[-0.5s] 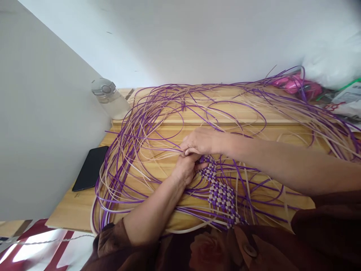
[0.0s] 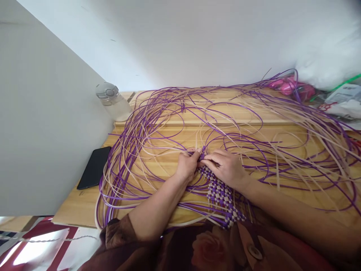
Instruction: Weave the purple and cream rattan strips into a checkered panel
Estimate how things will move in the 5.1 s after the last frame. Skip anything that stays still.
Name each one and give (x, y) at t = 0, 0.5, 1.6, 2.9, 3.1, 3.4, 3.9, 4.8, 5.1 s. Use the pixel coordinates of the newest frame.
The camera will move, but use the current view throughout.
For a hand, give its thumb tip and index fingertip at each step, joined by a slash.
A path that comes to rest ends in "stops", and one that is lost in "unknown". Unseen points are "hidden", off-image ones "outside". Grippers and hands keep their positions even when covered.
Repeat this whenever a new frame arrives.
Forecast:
left hand: (206, 149)/(203, 154) (206, 150)/(201, 154) (210, 154)/(205, 159) (208, 155)/(205, 153) (209, 162)/(203, 159) (208, 164)/(204, 158) (209, 162)/(204, 154) (203, 159)/(200, 160) (207, 160)/(201, 163)
right hand: (206, 161)/(205, 161) (207, 162)/(213, 169) (204, 164)/(207, 173) unknown

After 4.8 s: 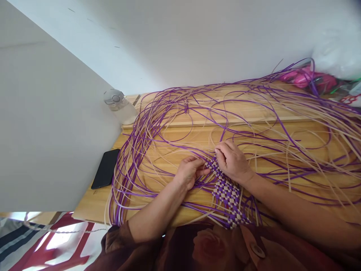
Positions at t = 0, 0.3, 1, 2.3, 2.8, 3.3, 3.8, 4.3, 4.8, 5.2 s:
purple and cream woven rattan panel: (226, 190) (225, 190) (225, 193) (223, 195) (224, 192) (223, 191) (223, 191) (222, 193) (225, 200) (222, 193)
cream rattan strip: hidden hidden hidden (184, 154) (202, 146) (222, 136) (246, 124) (218, 164) (209, 194) (205, 193)
left hand: (206, 161)/(203, 162) (210, 163)/(203, 165) (210, 162)/(201, 163) (210, 165)/(208, 163) (210, 163)/(206, 162) (207, 164)/(203, 161) (206, 162)/(201, 170) (206, 161)/(203, 164) (208, 162)/(203, 170) (209, 162)/(202, 170)
right hand: (217, 151)/(214, 152) (214, 151)/(213, 152) (208, 158)/(205, 157) (202, 157)/(198, 156) unknown

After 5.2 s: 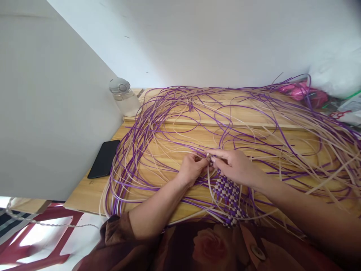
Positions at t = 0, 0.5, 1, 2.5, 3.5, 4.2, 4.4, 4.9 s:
cream rattan strip: (210, 188) (210, 188) (209, 189) (206, 193) (205, 194) (206, 194) (205, 194) (208, 192)
purple rattan strip: hidden hidden (195, 141) hidden (193, 140) (187, 141) (189, 137) (186, 138)
right hand: (213, 161)/(204, 154) (205, 148)/(208, 152) (203, 149)/(204, 152) (214, 161)/(214, 165) (199, 154)/(200, 157) (198, 153)/(201, 157) (197, 150)/(200, 154) (211, 171)/(205, 172)

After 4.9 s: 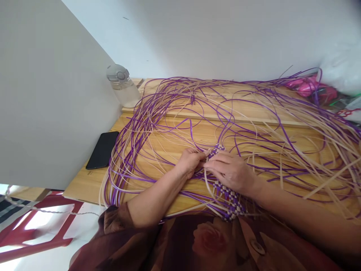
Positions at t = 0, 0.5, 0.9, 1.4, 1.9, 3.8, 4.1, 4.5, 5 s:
purple and cream woven rattan panel: (226, 190) (226, 183) (227, 187) (227, 185) (227, 183) stops
cream rattan strip: (208, 186) (256, 167) (233, 190) (208, 188) (205, 187) hidden hidden hidden hidden
purple rattan strip: (191, 129) (191, 129) (191, 129) (191, 129) (225, 156) (239, 158) (239, 158) hidden hidden
right hand: (212, 166)/(206, 166) (217, 156)/(216, 157) (218, 175)/(215, 175) (213, 163)/(208, 154) (224, 162)/(218, 169) unknown

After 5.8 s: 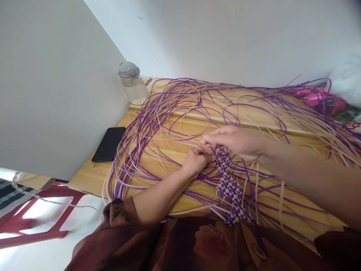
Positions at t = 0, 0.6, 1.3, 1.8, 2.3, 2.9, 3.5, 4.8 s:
pair of purple rattan strips: (210, 146) (174, 111) (176, 131) (177, 139) (160, 30) (161, 173) (161, 164) (158, 167)
right hand: (206, 135)/(211, 146) (191, 87)/(175, 102) unknown

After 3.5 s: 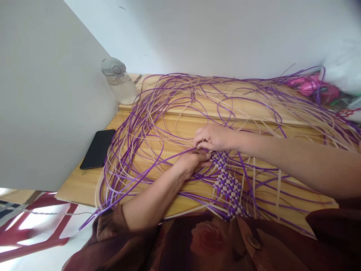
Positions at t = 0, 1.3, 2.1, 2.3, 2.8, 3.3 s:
left hand: (214, 155)/(210, 152) (211, 150)/(208, 152) (207, 148)/(206, 151) (207, 147)/(206, 151) (214, 149)/(206, 151) (211, 151)/(202, 152)
right hand: (200, 146)/(198, 152) (215, 150)/(221, 157) (218, 148)/(212, 153) (218, 151)/(211, 153) (211, 153)/(212, 154) (216, 164)/(212, 163)

